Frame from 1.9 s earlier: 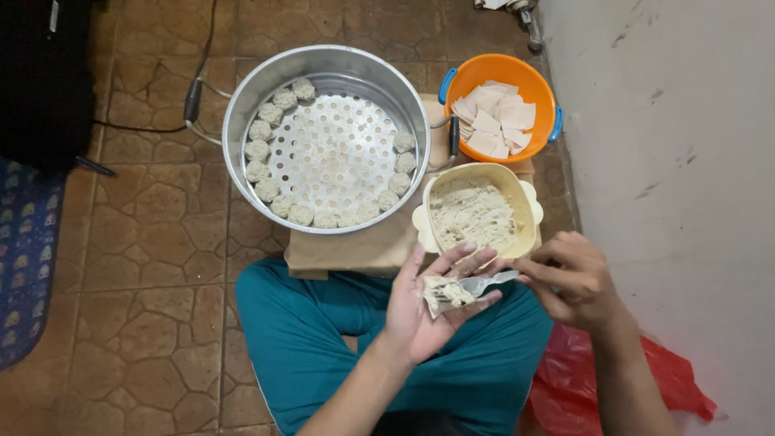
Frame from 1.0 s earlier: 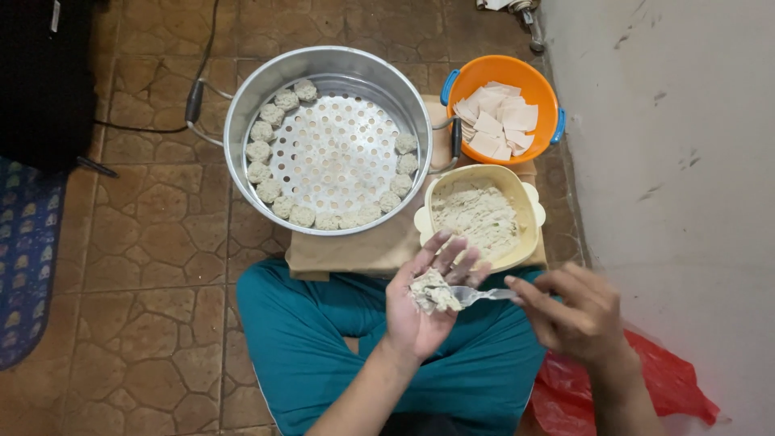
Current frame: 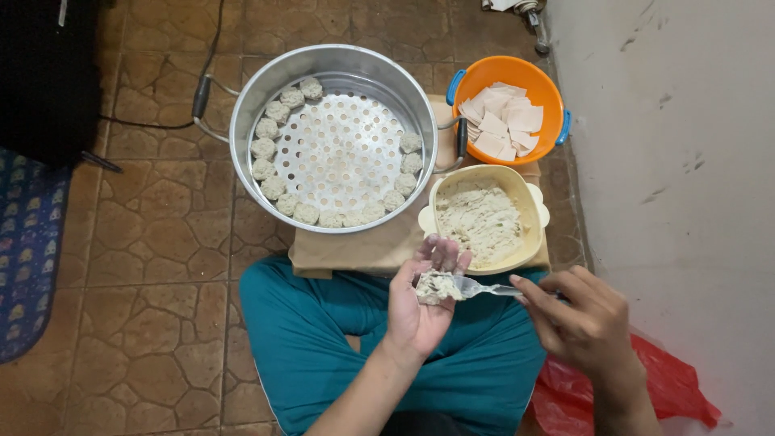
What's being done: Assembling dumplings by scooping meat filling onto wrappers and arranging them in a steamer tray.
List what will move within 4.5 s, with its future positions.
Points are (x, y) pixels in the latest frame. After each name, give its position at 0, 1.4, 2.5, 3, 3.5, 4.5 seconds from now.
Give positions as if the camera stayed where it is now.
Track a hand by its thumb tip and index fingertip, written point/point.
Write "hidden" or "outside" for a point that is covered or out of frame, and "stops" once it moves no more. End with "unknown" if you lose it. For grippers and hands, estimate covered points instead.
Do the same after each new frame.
metal fork: (488, 288) (474, 296) (478, 298) (490, 291) (476, 288) (484, 275)
left hand: (429, 263)/(432, 238) (426, 263)/(430, 238) (416, 251)/(421, 228) (423, 257)/(432, 232) (404, 246)/(436, 224) (414, 253)/(439, 225)
right hand: (527, 291)/(515, 279) (511, 298)/(499, 286) (519, 302)/(505, 291) (527, 294)/(520, 282) (523, 305)/(498, 281) (542, 282)/(531, 278)

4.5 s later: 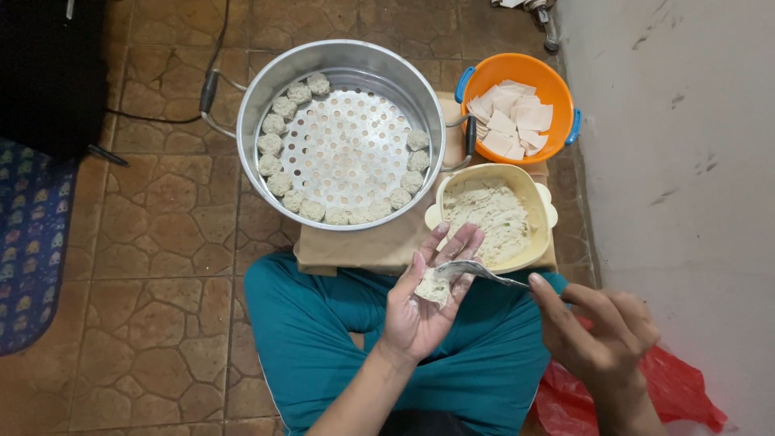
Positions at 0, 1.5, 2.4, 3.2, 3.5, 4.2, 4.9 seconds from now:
metal fork: (490, 275) (499, 279) (510, 274) (488, 277) (493, 282) (505, 290) (501, 288)
lump of dumpling filling: (434, 287) (447, 293) (452, 282) (429, 270) (431, 273) (414, 276) (411, 281)
left hand: (420, 252)/(445, 224) (433, 280)/(462, 271) (435, 273)/(465, 250) (420, 249)/(430, 228) (401, 247)/(435, 230) (409, 241)/(416, 224) (416, 250)/(419, 221)
right hand: (549, 283)/(537, 280) (542, 273)/(535, 267) (559, 289)/(563, 283) (541, 280)/(520, 271) (528, 293)/(522, 275) (539, 304)/(539, 280) (541, 295)/(532, 278)

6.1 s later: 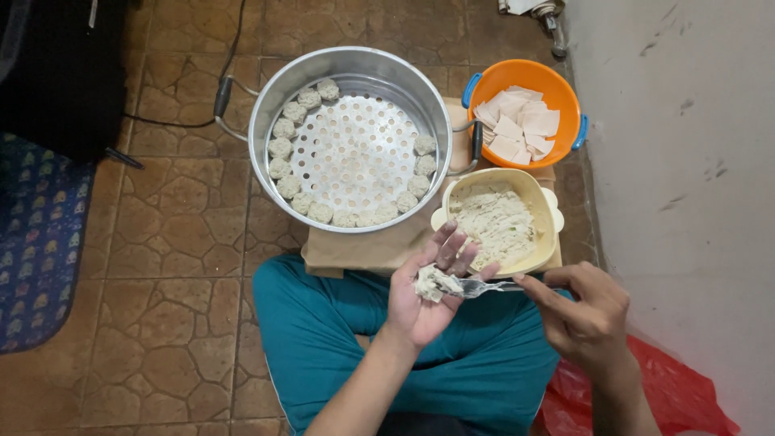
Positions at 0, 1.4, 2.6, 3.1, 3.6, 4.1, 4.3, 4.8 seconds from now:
metal fork: (490, 286) (551, 230) (509, 193) (517, 208) (472, 263) (486, 274) (505, 275) (490, 283)
lump of dumpling filling: (430, 283) (417, 261) (425, 245) (425, 247) (431, 268) (428, 280) (424, 278) (434, 288)
left hand: (431, 249)/(448, 222) (404, 227)/(420, 214) (417, 218)/(433, 204) (414, 219)/(431, 203) (408, 228)/(437, 214) (427, 245)/(430, 225) (418, 239)/(428, 224) (434, 249)/(458, 229)
right hand: (540, 289)/(519, 277) (597, 244)/(591, 238) (523, 184)/(531, 193) (540, 204)/(545, 211) (505, 280)/(489, 259) (519, 277)/(515, 260) (532, 279)/(531, 260) (528, 282)/(519, 265)

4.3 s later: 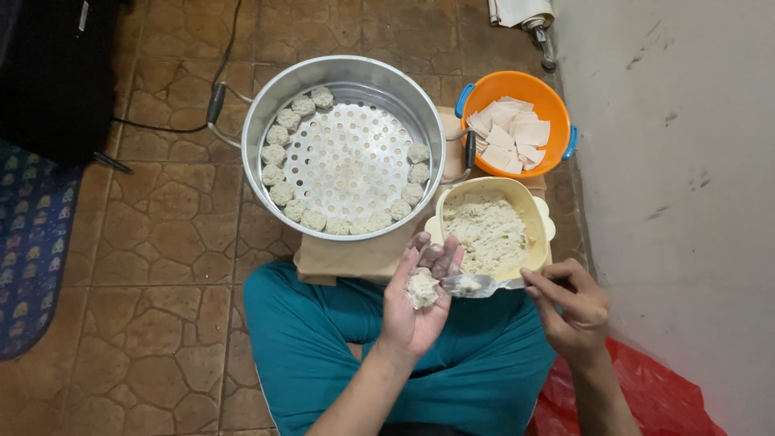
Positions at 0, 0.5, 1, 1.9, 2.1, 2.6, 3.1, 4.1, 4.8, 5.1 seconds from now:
metal fork: (499, 285) (485, 293) (499, 297) (496, 301) (496, 299) (497, 298) (494, 305) (493, 290) (496, 296) (497, 301)
lump of dumpling filling: (420, 288) (429, 298) (422, 294) (423, 303) (431, 301) (427, 300) (434, 299) (430, 295) stops
left hand: (414, 249)/(424, 235) (430, 259)/(453, 240) (423, 269)/(425, 237) (425, 278)/(424, 242) (397, 260)/(445, 239) (431, 274)/(430, 239) (432, 258)/(455, 231) (436, 264)/(446, 235) (434, 267)/(442, 231) (427, 263)/(433, 230)
right hand: (526, 289)/(524, 271) (522, 292)/(513, 275) (535, 301)/(534, 281) (539, 306)/(527, 288) (538, 302)/(530, 284) (538, 298)/(534, 281) (538, 298)/(528, 289) (540, 290)/(531, 275) (540, 295)/(533, 281) (537, 307)/(531, 289)

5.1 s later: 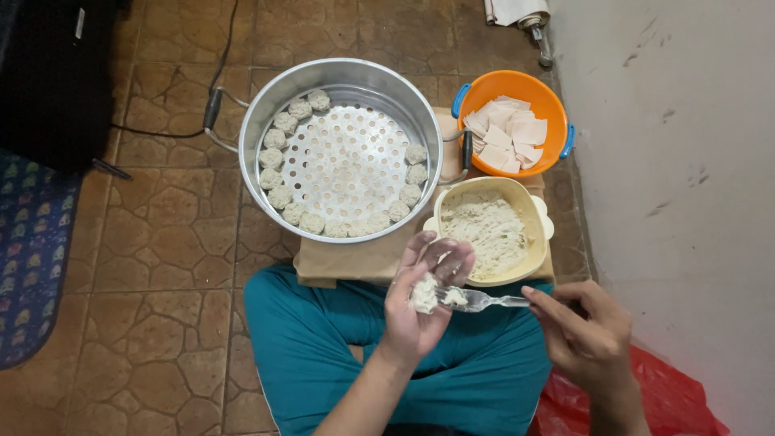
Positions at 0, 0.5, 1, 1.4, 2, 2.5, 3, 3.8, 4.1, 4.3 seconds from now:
metal fork: (495, 300) (502, 296) (519, 264) (539, 225) (505, 207) (502, 212) (512, 216) (475, 279) (479, 286) (495, 288)
lump of dumpling filling: (424, 294) (423, 294) (419, 278) (418, 266) (420, 264) (422, 264) (423, 263) (433, 284) (427, 293) (424, 294)
left hand: (424, 263)/(430, 230) (430, 270)/(435, 230) (399, 236)/(425, 226) (402, 233)/(424, 222) (407, 233)/(428, 216) (410, 233)/(430, 213) (410, 232)/(429, 213) (415, 242)/(446, 225) (426, 259)/(432, 235) (424, 260)/(430, 238)
right hand: (536, 306)/(529, 288) (547, 300)/(539, 284) (573, 280)/(571, 269) (565, 231)/(569, 235) (527, 206)/(531, 214) (520, 213)/(526, 218) (534, 217)/(541, 221) (497, 283)/(490, 274) (503, 283)/(500, 274) (518, 284)/(517, 276)

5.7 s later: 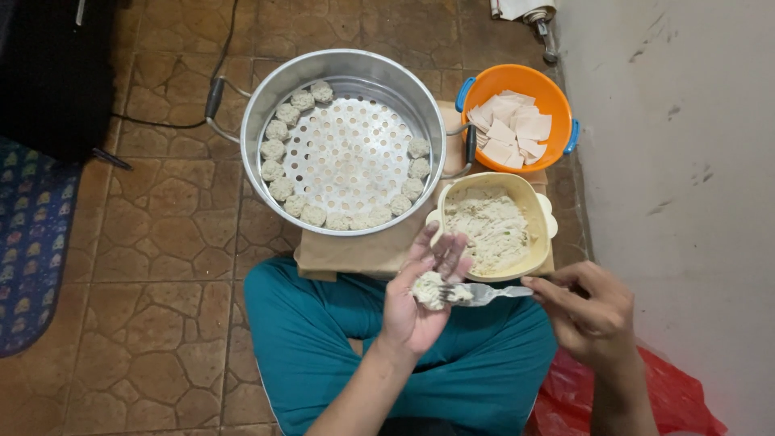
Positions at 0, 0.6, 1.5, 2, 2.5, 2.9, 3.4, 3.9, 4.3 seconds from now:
metal fork: (495, 292) (494, 299) (486, 304) (492, 303) (475, 300) (486, 306) (504, 299) (492, 283) (476, 272)
lump of dumpling filling: (429, 289) (430, 292) (423, 289) (420, 287) (419, 287) (422, 293) (419, 288) (425, 279) (429, 267)
left hand: (433, 262)/(434, 222) (407, 240)/(464, 239) (411, 244)/(448, 235) (376, 241)/(449, 230) (394, 239)/(433, 235) (386, 242)/(446, 228) (426, 258)/(430, 226) (426, 248)/(435, 222) (415, 230)/(432, 216)
right hand: (539, 294)/(528, 277) (535, 299)/(530, 285) (537, 299)/(520, 292) (542, 308)/(529, 295) (523, 305)/(506, 289) (536, 305)/(520, 294) (550, 310)/(541, 289) (540, 290)/(526, 274) (529, 281)/(520, 270)

